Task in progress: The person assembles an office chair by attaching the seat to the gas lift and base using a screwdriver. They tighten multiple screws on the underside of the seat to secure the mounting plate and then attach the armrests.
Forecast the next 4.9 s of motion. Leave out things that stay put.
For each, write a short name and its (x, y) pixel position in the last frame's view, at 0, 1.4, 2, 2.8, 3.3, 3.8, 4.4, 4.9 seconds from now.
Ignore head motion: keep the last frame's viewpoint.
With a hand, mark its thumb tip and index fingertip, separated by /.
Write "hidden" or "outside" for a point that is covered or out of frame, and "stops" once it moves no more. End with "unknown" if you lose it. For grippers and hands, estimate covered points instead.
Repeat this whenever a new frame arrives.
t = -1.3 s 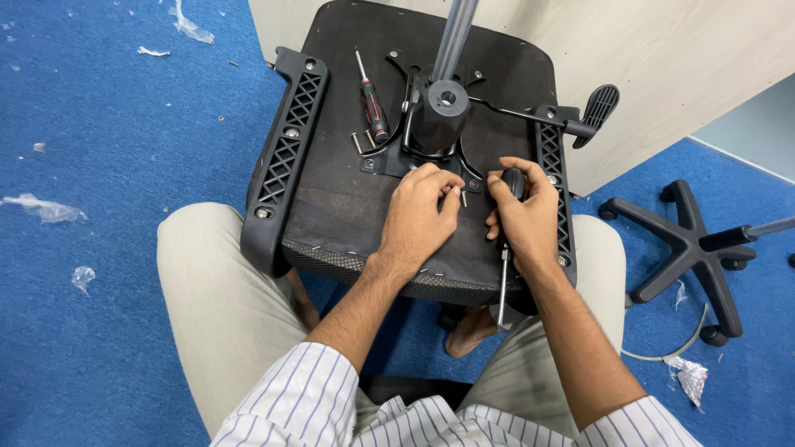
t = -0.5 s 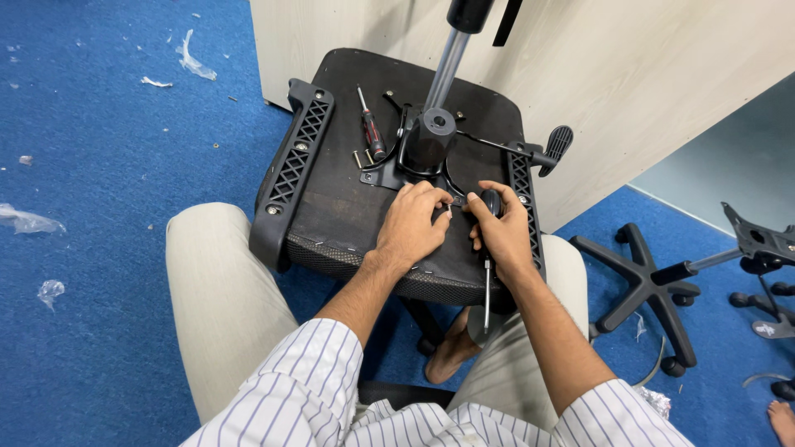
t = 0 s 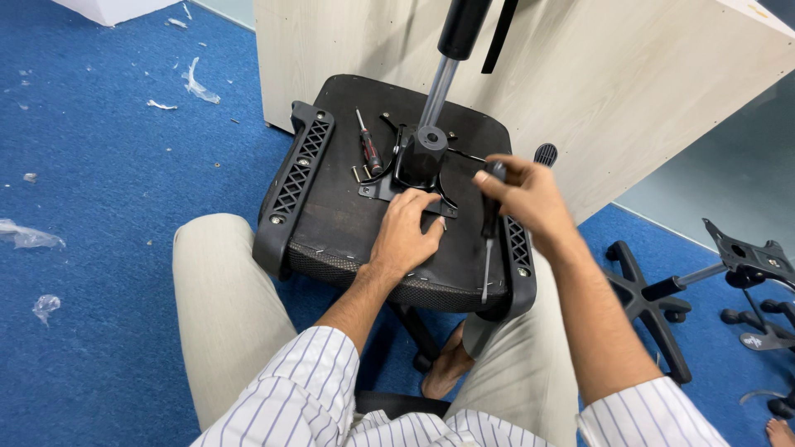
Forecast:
black-handled screwdriver: (489, 223) (487, 91) (490, 92) (492, 97) (504, 107) (525, 124) (548, 163) (527, 177)
black office chair seat with armrests: (400, 192) (400, 192) (402, 204) (401, 200) (401, 203) (408, 208) (432, 208) (431, 221)
small metal screw: (443, 225) hidden hidden hidden (424, 199) stops
left hand: (441, 221)/(438, 196) (475, 215)/(473, 158) (465, 215)/(469, 164) (459, 208)/(465, 166) (457, 211)/(468, 180) (479, 205)/(469, 196) (469, 229)/(459, 222) (430, 232)/(427, 208)
right hand: (478, 179)/(485, 162) (498, 72)/(499, 45) (507, 73)/(511, 47) (509, 72)/(517, 49) (518, 78)/(528, 57) (539, 94)/(551, 71) (558, 129)/(569, 125) (542, 151)/(548, 141)

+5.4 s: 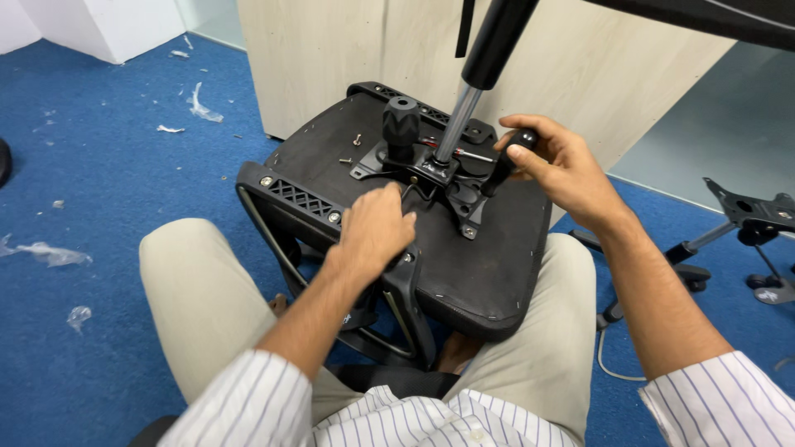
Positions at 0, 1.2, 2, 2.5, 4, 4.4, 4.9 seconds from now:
black-handled screwdriver: (497, 174) (484, 179) (447, 160) (420, 151) (386, 143) (388, 142) (393, 140)
black office chair seat with armrests: (410, 199) (423, 198) (424, 184) (410, 178) (408, 183) stops
small metal screw: (468, 231) (468, 231) (468, 231) (468, 231) (383, 195) (383, 197) (381, 201)
left hand: (409, 220)/(393, 206) (369, 182)/(370, 176) (419, 243)/(403, 216) (384, 224)/(378, 199) (386, 201)/(380, 196) stops
right hand: (510, 150)/(499, 122) (503, 146)/(498, 120) (452, 137)/(456, 109) (433, 127)/(433, 97) (374, 121)/(384, 93) (386, 125)/(384, 97) (401, 98)/(395, 74)

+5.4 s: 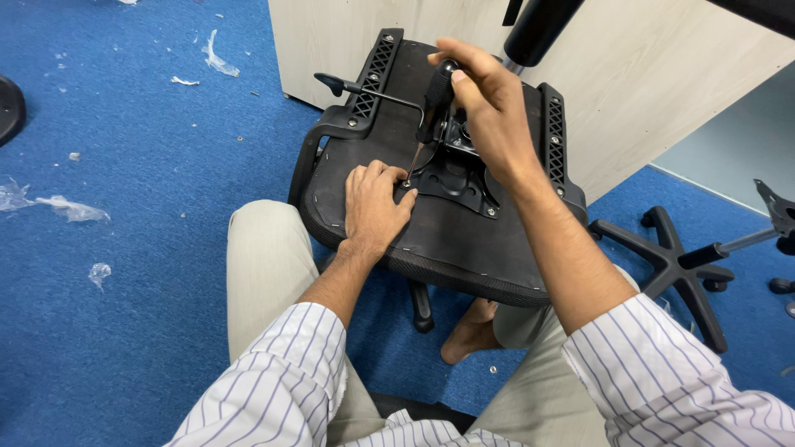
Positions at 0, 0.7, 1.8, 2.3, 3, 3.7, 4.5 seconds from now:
right hand: (451, 74)/(437, 43) (435, 66)/(429, 34) (434, 80)/(429, 63) (441, 71)/(432, 41) (426, 79)/(421, 61) (423, 87)/(424, 63) (422, 85)/(416, 64)

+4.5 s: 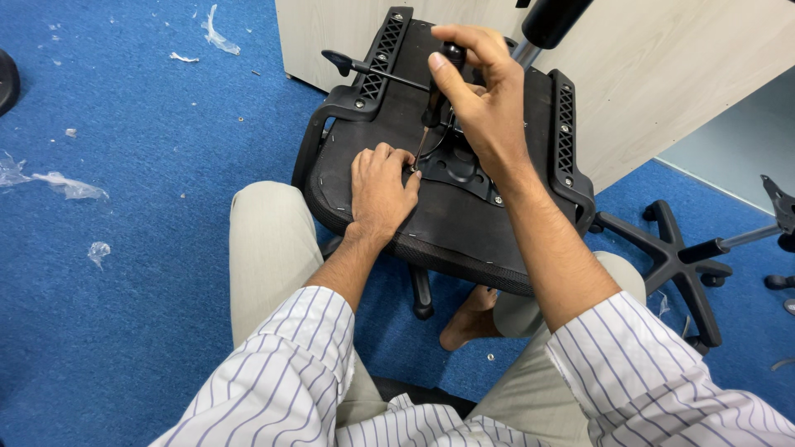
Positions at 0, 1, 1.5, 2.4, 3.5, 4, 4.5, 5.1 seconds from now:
black-handled screwdriver: (435, 107) (441, 105) (447, 110) (568, 151) (564, 149) (567, 150) (557, 144) (566, 156)
left hand: (418, 175)/(409, 161) (417, 174)/(409, 160) (418, 172)/(408, 163) (495, 205)/(493, 189) (508, 210)/(501, 206) stops
right hand: (436, 63)/(431, 39) (462, 60)/(458, 21) (450, 78)/(458, 35) (582, 126)/(621, 96) (569, 105)/(616, 101) (578, 103)/(623, 107) (568, 106)/(605, 94) (574, 118)/(622, 122)

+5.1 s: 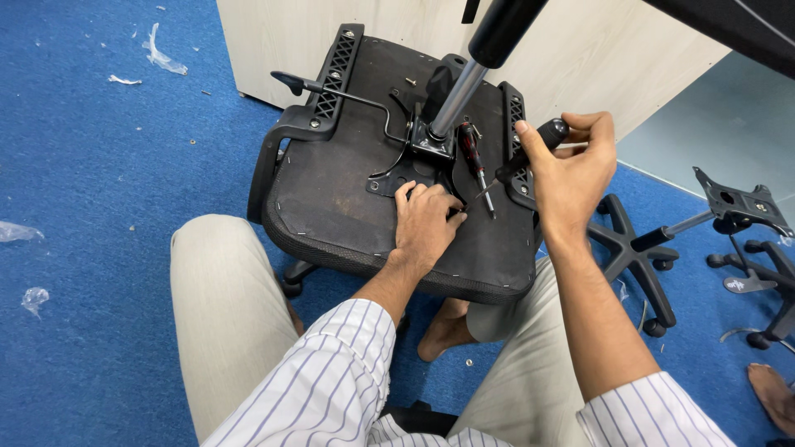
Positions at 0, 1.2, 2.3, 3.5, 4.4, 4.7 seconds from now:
right hand: (520, 127)/(563, 130) (503, 129)/(538, 118) (522, 125)/(535, 103) (521, 123)/(520, 103) (546, 120)/(543, 95) (529, 117)/(535, 95)

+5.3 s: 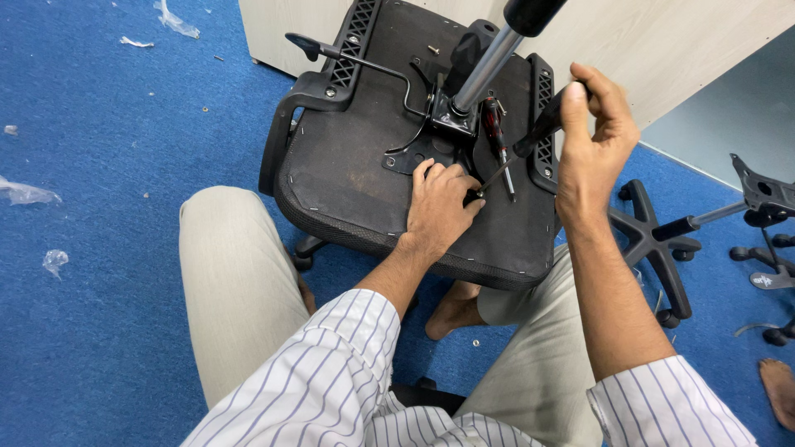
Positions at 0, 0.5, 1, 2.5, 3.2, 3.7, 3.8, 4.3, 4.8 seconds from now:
right hand: (572, 85)/(574, 63) (562, 88)/(573, 66) (583, 92)/(580, 62) (567, 81)/(579, 59) (568, 91)/(575, 74) (584, 86)/(582, 70) (604, 91)/(596, 63) (589, 93)/(579, 61) (558, 91)/(579, 61)

